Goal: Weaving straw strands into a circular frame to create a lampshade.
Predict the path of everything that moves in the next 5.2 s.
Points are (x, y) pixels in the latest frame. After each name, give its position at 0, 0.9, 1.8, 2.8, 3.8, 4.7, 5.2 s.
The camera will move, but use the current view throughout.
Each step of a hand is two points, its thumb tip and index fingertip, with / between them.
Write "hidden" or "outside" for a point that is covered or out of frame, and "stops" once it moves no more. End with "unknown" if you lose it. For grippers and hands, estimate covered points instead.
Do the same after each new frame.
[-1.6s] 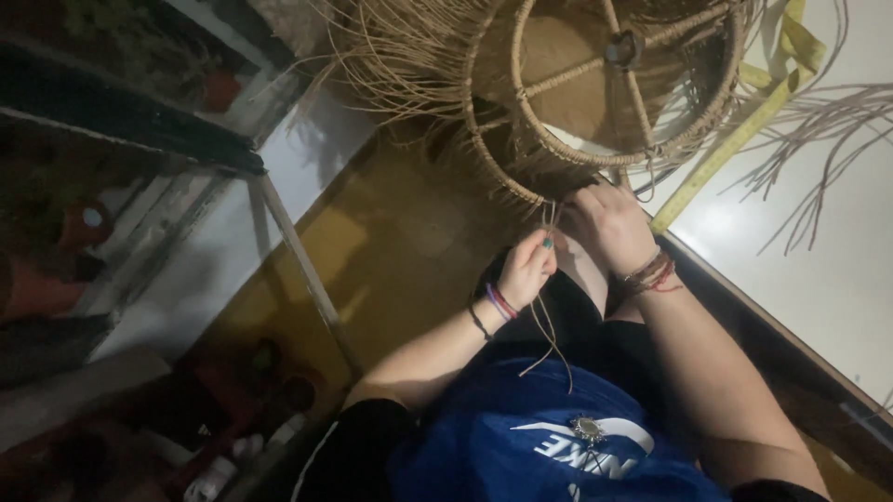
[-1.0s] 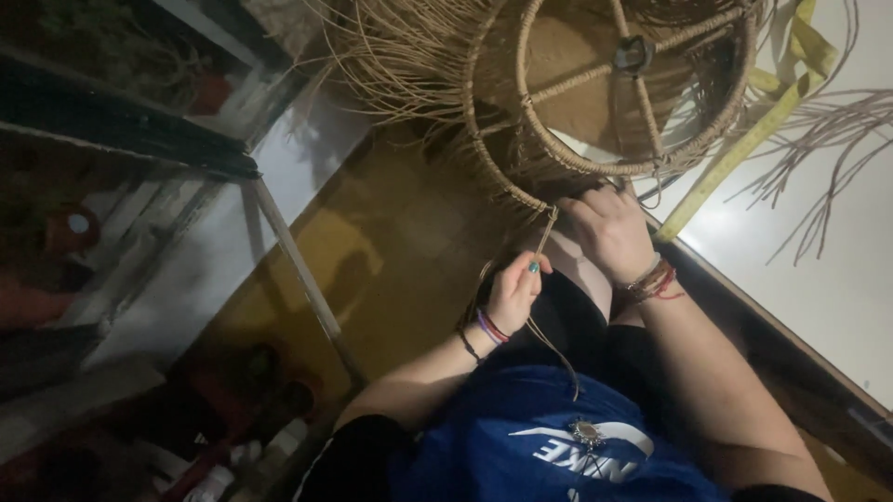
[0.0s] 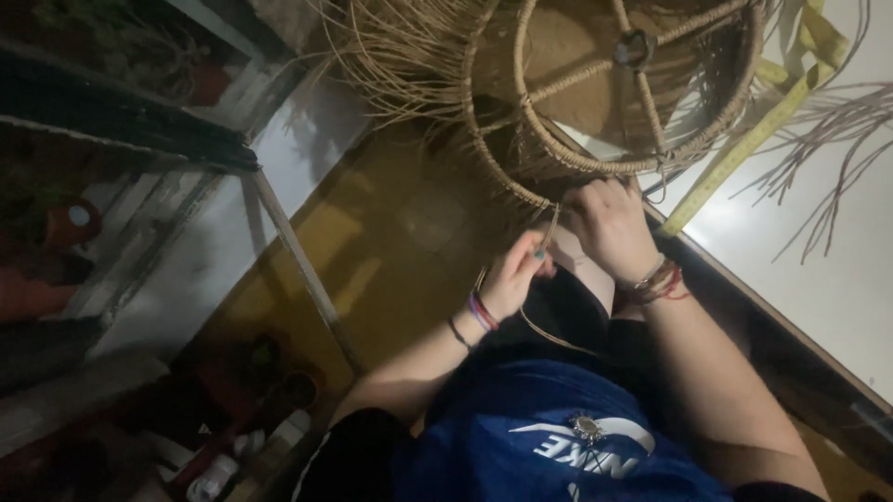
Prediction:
tan straw strand: (527, 279) (528, 281) (519, 273) (519, 252) stops
tan straw strand: hidden hidden hidden outside (748, 325) (736, 383) (689, 380)
left hand: (543, 255)/(549, 244) (547, 216)/(552, 223) (544, 206)/(542, 220) outside (716, 354)/(721, 352) (829, 328)/(872, 313) (806, 357)/(823, 378)
right hand: (564, 210)/(574, 202) (581, 209)/(563, 199) (577, 204)/(562, 197) (879, 411)/outside (847, 284)/(792, 257) (777, 353)/(743, 329) (733, 351)/(687, 347)

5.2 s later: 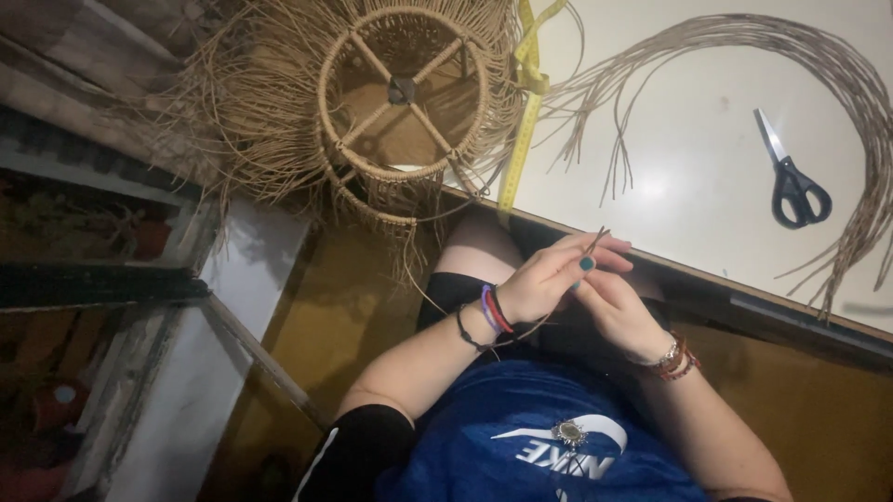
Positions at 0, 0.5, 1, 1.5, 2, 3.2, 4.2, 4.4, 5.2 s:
tan straw strand: (547, 315) (555, 265) (580, 280) (564, 312) (467, 272) (516, 264) (504, 292) (494, 291) (466, 245)
left hand: (595, 257)/(624, 269) (533, 205)/(544, 239) (509, 222)/(513, 201) (538, 329)/(548, 335) (463, 244)/(477, 237) (450, 214)/(439, 199) (465, 231)/(465, 227) (461, 228)/(462, 227) (464, 233)/(463, 221)
right hand: (577, 278)/(550, 291) (590, 269)/(571, 285) (640, 302)/(643, 305) (585, 310)/(602, 322) (475, 287)/(474, 287) (490, 241)/(503, 251) (467, 237)/(472, 227) (473, 238)/(463, 220) (458, 244)/(459, 258)

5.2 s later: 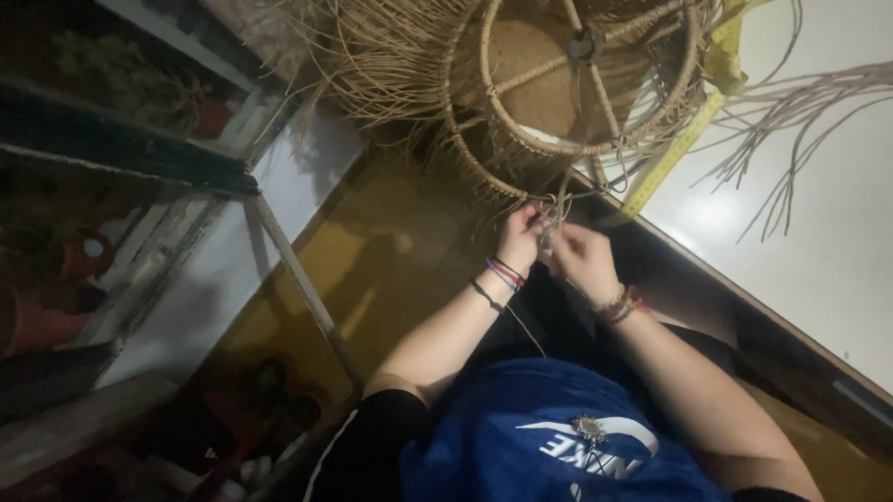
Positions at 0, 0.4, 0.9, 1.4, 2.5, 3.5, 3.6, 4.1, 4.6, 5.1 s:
tan straw strand: (553, 237) (542, 294) (514, 270) (516, 268) (509, 262) (507, 257) (502, 253) (543, 244) hidden hidden
tan straw strand: hidden hidden hidden hidden hidden hidden hidden hidden (850, 177) (800, 305)
left hand: (549, 222)/(553, 209) (548, 221)/(549, 221) (521, 235)/(539, 240) (516, 252)/(533, 262) (509, 254)/(530, 260) (511, 239)/(516, 257) (508, 237)/(509, 228) (774, 236)/(823, 228) (816, 241)/(819, 239) (707, 274)/(726, 296)
right hand: (551, 236)/(547, 250) (568, 333)/(576, 334) (552, 208)/(557, 197) (532, 209)/(548, 208) (536, 207)/(541, 207) (522, 208)/(539, 206) (534, 218)/(541, 202) (790, 310)/(788, 300) (815, 308)/(806, 295) outside/(882, 257)

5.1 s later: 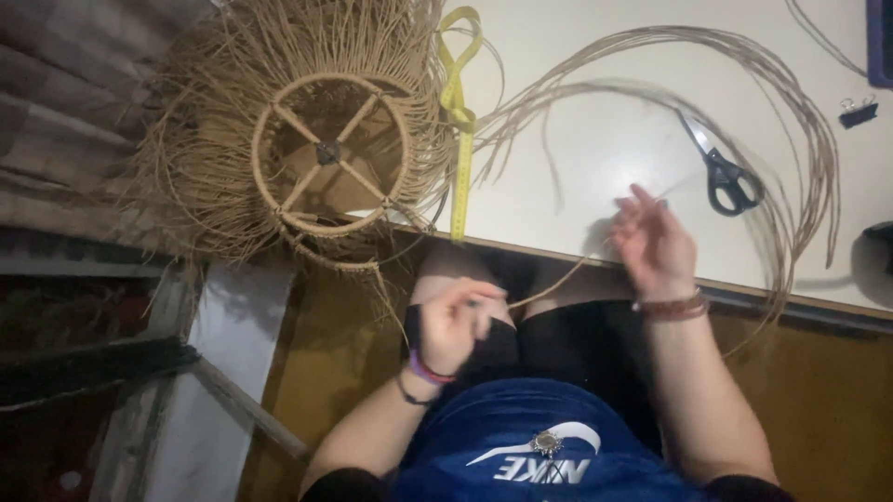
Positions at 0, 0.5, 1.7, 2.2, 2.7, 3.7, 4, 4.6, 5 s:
tan straw strand: (579, 265) (555, 207) (613, 297) (580, 263) (606, 258) (489, 303) (473, 315) (482, 306) (498, 336)
bundle of loose straw strands: (705, 53) (705, 53) (705, 53) (654, 24) (643, 34) stops
left hand: (466, 287)/(498, 294) (435, 274)/(446, 267) (533, 281)/(547, 286) (489, 235)/(509, 239) (476, 229)/(498, 221) (432, 248)/(462, 246) (355, 222)/(361, 216) (398, 253)/(410, 240) (501, 354)/(490, 348)
right hand: (664, 200)/(639, 188) (698, 87)/(685, 88) (718, 141)/(714, 155) (653, 34)/(647, 34) (613, 103)/(602, 110) (523, 313)/(519, 310) (589, 278)/(576, 273) (575, 334)/(579, 335) (510, 340)/(517, 345)

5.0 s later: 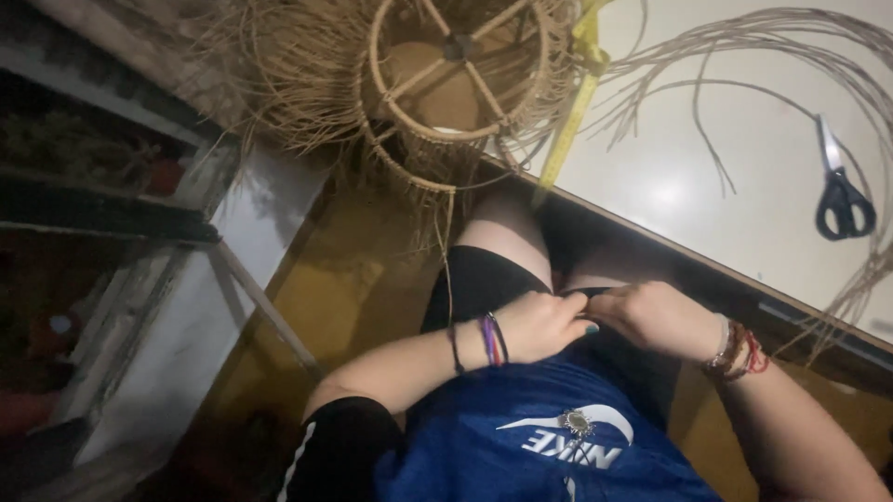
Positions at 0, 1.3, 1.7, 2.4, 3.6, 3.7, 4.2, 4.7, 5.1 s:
tan straw strand: (586, 307) (528, 282) (521, 275) (490, 221) (479, 276) (465, 278) (487, 281) (478, 283) (447, 280)
left hand: (589, 325)/(571, 316) (488, 205)/(481, 177) (499, 218)/(504, 224) (493, 216)/(492, 205) (471, 247)/(486, 249) (458, 249)/(476, 252) (476, 252)/(486, 254) (468, 253)/(485, 260) (443, 246)/(458, 255)
right hand: (600, 314)/(603, 321) (500, 248)/(503, 269) (501, 227)/(507, 228) (507, 225)/(497, 195) (482, 190)/(481, 188) (484, 190)/(482, 185) (464, 217)/(460, 182) (453, 202)/(465, 183) (469, 209)/(474, 205)

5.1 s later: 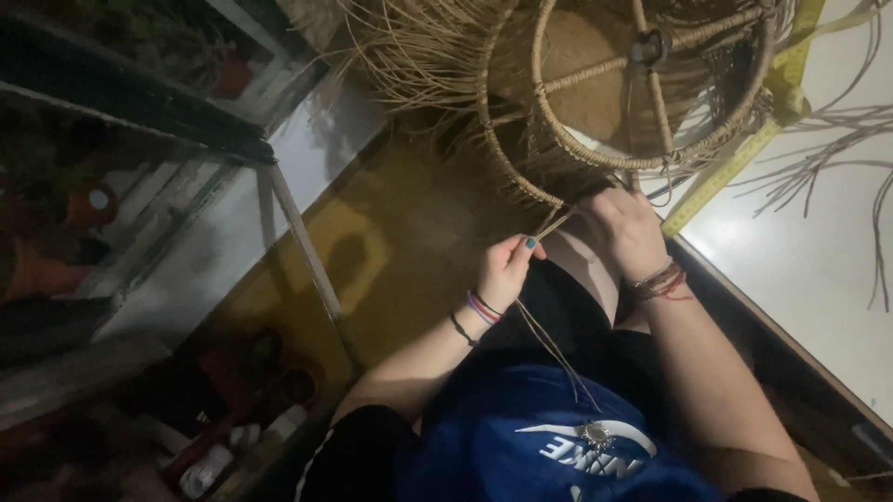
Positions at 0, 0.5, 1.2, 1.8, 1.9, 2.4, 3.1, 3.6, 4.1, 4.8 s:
tan straw strand: (519, 276) (523, 275) (575, 255) hidden hidden hidden hidden hidden hidden hidden
tan straw strand: (878, 209) (878, 209) (878, 209) outside outside outside outside (827, 447) (674, 421) (655, 436)
left hand: (530, 241)/(543, 256) (537, 243)/(547, 255) (860, 277)/outside outside outside outside (729, 207)/(749, 189) (834, 273)/(874, 283) (836, 278)/(845, 302) (818, 260)/(855, 269)
right hand: (577, 212)/(584, 210) (574, 202)/(568, 199) (801, 355)/(795, 337) outside outside outside outside outside (813, 328)/(786, 309) (752, 342)/(730, 345)

